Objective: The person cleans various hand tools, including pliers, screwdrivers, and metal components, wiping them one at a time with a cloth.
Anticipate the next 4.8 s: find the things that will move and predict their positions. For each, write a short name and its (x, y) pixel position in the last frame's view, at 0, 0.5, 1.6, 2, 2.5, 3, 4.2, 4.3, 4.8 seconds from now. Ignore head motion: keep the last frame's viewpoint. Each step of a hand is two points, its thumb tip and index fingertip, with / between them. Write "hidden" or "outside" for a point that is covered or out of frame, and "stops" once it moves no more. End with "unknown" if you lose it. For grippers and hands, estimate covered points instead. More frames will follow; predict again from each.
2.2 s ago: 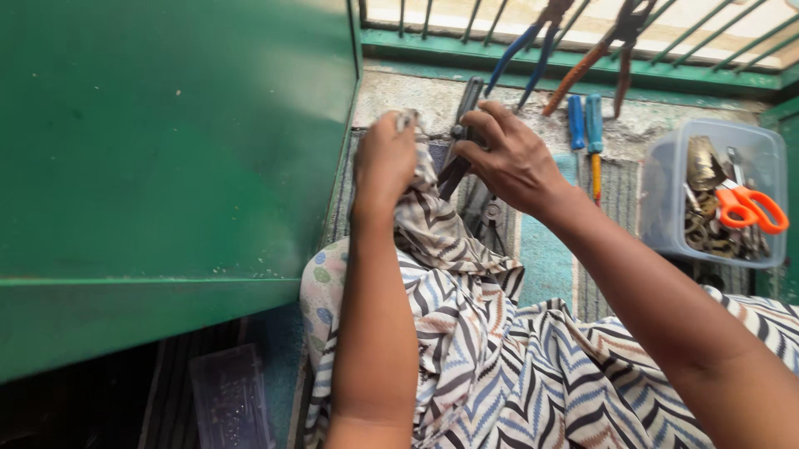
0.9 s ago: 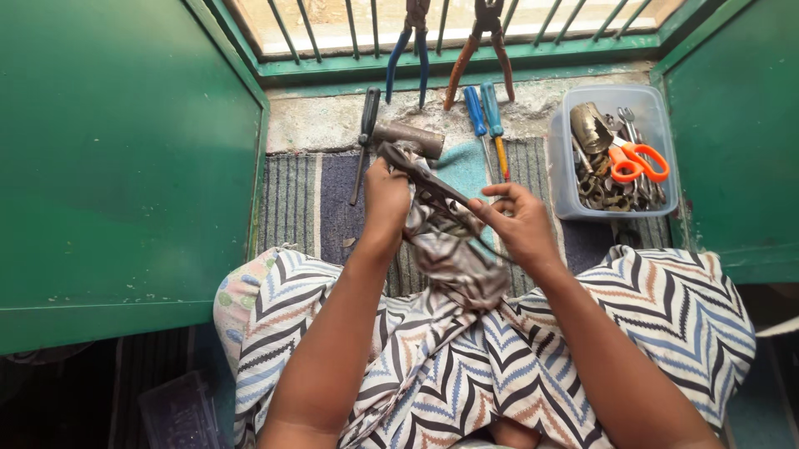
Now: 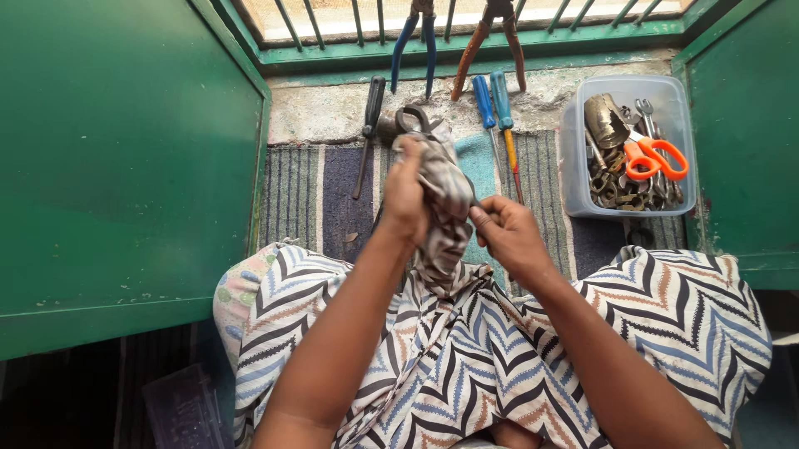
striped cloth: (446, 200) (469, 195) (441, 188) (433, 207) (435, 207) (450, 213) (483, 238) (464, 244) (413, 204)
long black iron tongs: (452, 181) (459, 182) (435, 201) (459, 200) (455, 197) (446, 195) (510, 162) (513, 161) (443, 206)
left hand: (407, 141)/(430, 152) (449, 165)/(461, 175) (414, 143)/(433, 170) (431, 150)/(438, 161) (435, 151)/(434, 175) (439, 153)/(431, 184) (477, 224)/(469, 232) (457, 222)/(460, 228) (394, 154)/(394, 141)
right hand: (474, 213)/(471, 220) (475, 210)/(472, 217) (447, 232)/(447, 230) (472, 221)/(469, 225) (473, 219)/(468, 223) (473, 221)/(470, 224) (521, 187)/(510, 193) (528, 183)/(517, 191) (464, 227)/(463, 230)

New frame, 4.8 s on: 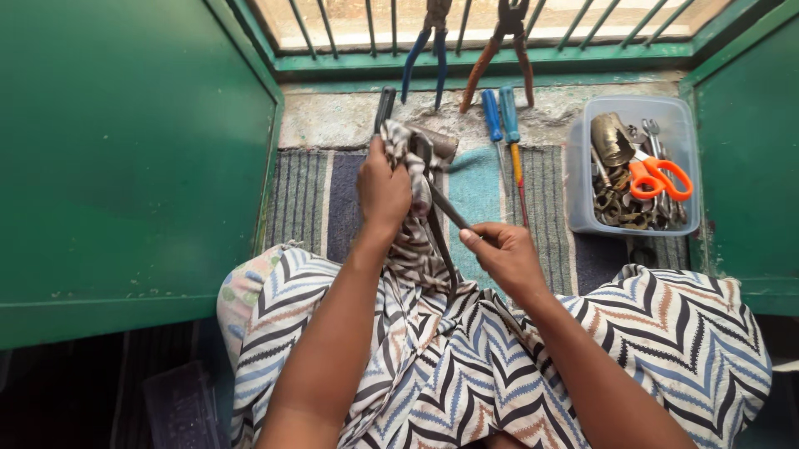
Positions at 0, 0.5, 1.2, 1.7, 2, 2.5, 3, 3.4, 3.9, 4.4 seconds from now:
striped cloth: (415, 212) (380, 201) (401, 216) (391, 216) (385, 209) (473, 216) (440, 259) (416, 267) stops
long black iron tongs: (443, 215) (439, 230) (437, 230) (444, 223) (456, 204) (490, 170) (525, 135) (387, 99) (304, 68) (300, 76)
left hand: (398, 163)/(398, 151) (347, 138)/(345, 136) (431, 190)/(411, 161) (388, 171)/(393, 144) (340, 144)/(343, 134) (469, 183)/(481, 211) (462, 223)/(438, 197) (386, 159)/(382, 141) (294, 122)/(288, 103) (298, 120)/(288, 103)
right hand: (463, 236)/(462, 239) (470, 242)/(469, 245) (466, 239)/(469, 242) (474, 234)/(474, 239) (492, 222)/(483, 234) (514, 196)/(499, 210) (551, 170)/(530, 184) (414, 142)/(404, 153) (322, 113)/(321, 113) (307, 117)/(315, 112)

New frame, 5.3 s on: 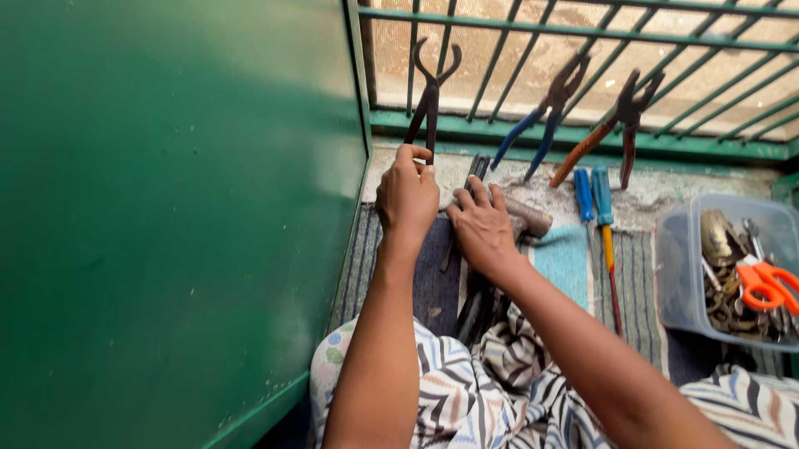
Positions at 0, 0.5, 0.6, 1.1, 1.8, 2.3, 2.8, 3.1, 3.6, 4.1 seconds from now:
striped cloth: (514, 349) (514, 349) (514, 349) (584, 345) (588, 389) (556, 371) (506, 322) (580, 334) (596, 384) (588, 386)
long black iron tongs: (424, 125) (433, 127) (440, 130) (455, 166) stops
black-handled screwdriver: (467, 200) (523, 239) (555, 250) (678, 330) (656, 388) (641, 354) (721, 322) (692, 321) (678, 318) (703, 321)
left hand: (426, 168)/(422, 156) (432, 175)/(433, 163) (455, 182)/(452, 172) (574, 339)/(554, 310) (602, 330)/(609, 323) (571, 306)/(570, 313) (514, 247)/(498, 255) (564, 250)/(575, 265) (610, 333)/(637, 295) (641, 373)/(622, 359)
right hand: (464, 223)/(454, 209) (502, 233)/(500, 221) (538, 242)/(540, 226) (649, 317)/(658, 312) (602, 365)/(600, 356) (620, 348)/(618, 323) (689, 332)/(693, 302) (662, 308)/(636, 306) (655, 300)/(638, 312) (674, 309)/(651, 307)

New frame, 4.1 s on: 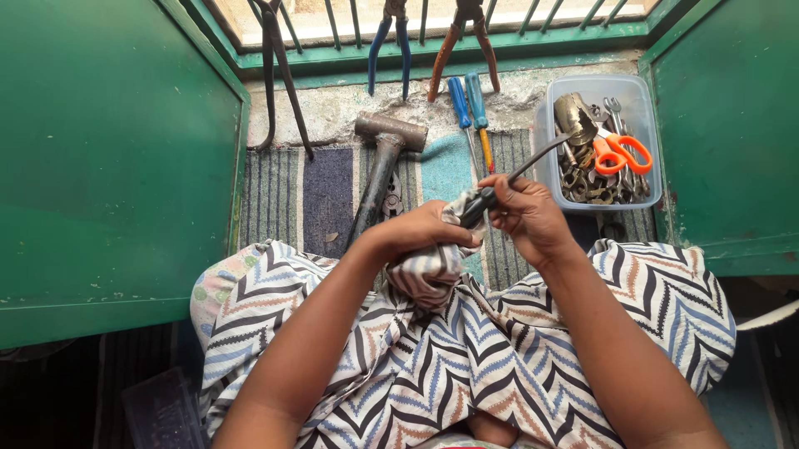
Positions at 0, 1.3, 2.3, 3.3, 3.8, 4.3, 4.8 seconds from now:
striped cloth: (428, 262) (399, 222) (374, 280) (395, 207) (394, 211) (402, 217) (383, 223)
black-handled screwdriver: (509, 181) (450, 146) (457, 145) stops
dark metal pliers: (392, 203) hidden (389, 229) (418, 211) (415, 202) (418, 195) (425, 190)
left hand: (475, 242)/(470, 238) (377, 189)/(362, 171) (368, 253)/(368, 244) (390, 141)/(362, 126) (381, 133)/(382, 133) (375, 133)/(414, 143) (372, 126)/(379, 166)
right hand: (500, 180)/(487, 185) (447, 171)/(453, 158) (398, 243)/(418, 236) (430, 238)/(426, 228) (433, 202)/(435, 223) (442, 194)/(444, 221) (453, 185)/(451, 216)

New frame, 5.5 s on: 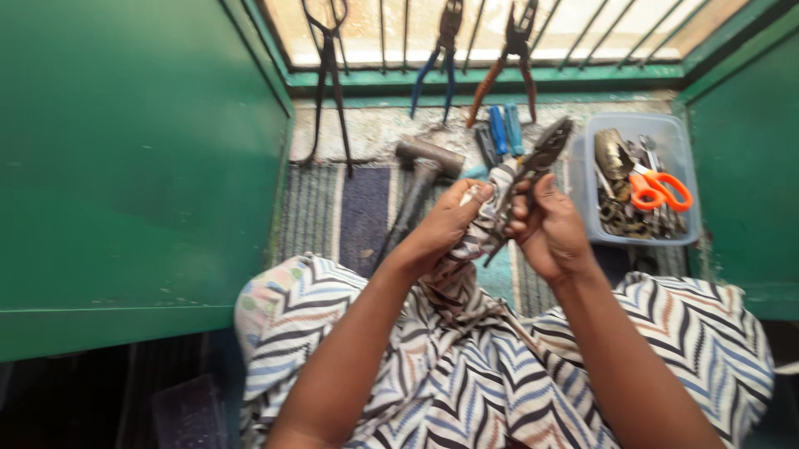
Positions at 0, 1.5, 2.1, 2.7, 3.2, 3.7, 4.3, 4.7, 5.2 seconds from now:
striped cloth: (468, 243) (395, 230) (345, 204) (344, 215) (376, 246) (399, 265) (417, 264) (382, 211) (381, 204)
dark metal pliers: (524, 178) (418, 112) (379, 70) (378, 58) (385, 62) stops
metal hammer with dark handle: (416, 197) (416, 197) (416, 197) (416, 197) (414, 200) (429, 202) (482, 209) (473, 198) (476, 194)
left hand: (490, 184)/(498, 193) (396, 135)/(378, 138) (320, 102)/(313, 109) (321, 109)/(314, 111) (376, 160)/(367, 158) (399, 213)/(396, 200) (416, 188)/(426, 166) (460, 168)/(429, 159) (435, 182)/(436, 148)
right hand: (551, 176)/(523, 189) (421, 159)/(422, 146) (387, 110)/(395, 94) (390, 92)/(396, 68) (391, 236)/(439, 196) (405, 258)/(436, 221) (505, 263)/(508, 235) (471, 231)/(491, 200) (475, 228)/(492, 199)

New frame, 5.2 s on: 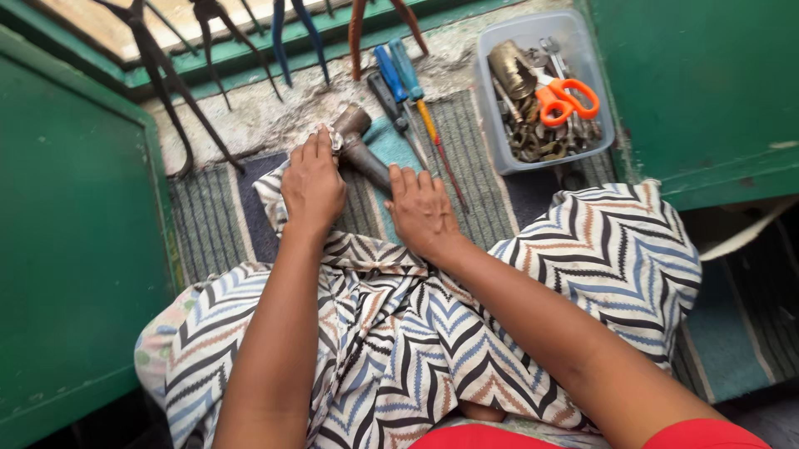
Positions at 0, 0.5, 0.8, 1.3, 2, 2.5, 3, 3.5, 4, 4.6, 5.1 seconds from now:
striped cloth: (281, 206) (293, 192) (288, 198) (282, 222) (310, 226) (294, 237) (291, 222) (288, 228) (294, 211) (278, 231) (300, 220)
metal hammer with dark handle: (373, 168) (372, 175) (371, 174) (376, 183) (360, 202) (373, 214) (383, 218) (378, 216) (387, 224) (384, 220) (394, 218)
left hand: (333, 163)/(321, 126) (344, 146)/(341, 113) (351, 143)/(335, 117) (319, 171)/(304, 167) (232, 184)/(242, 174) (298, 168)/(293, 161) (350, 168)/(331, 147) (321, 172)/(310, 175) (363, 162)/(345, 135) (308, 196)/(300, 198) (360, 190)/(364, 167)
right hand: (388, 201)/(396, 165) (390, 208)/(396, 171) (390, 208)/(395, 169) (383, 218)/(401, 185) (366, 245)/(374, 233) (381, 258)/(374, 246) (383, 263)/(389, 254) (379, 262)/(387, 254) (377, 263)/(385, 255) (384, 267)/(399, 251) (420, 179)/(388, 231)

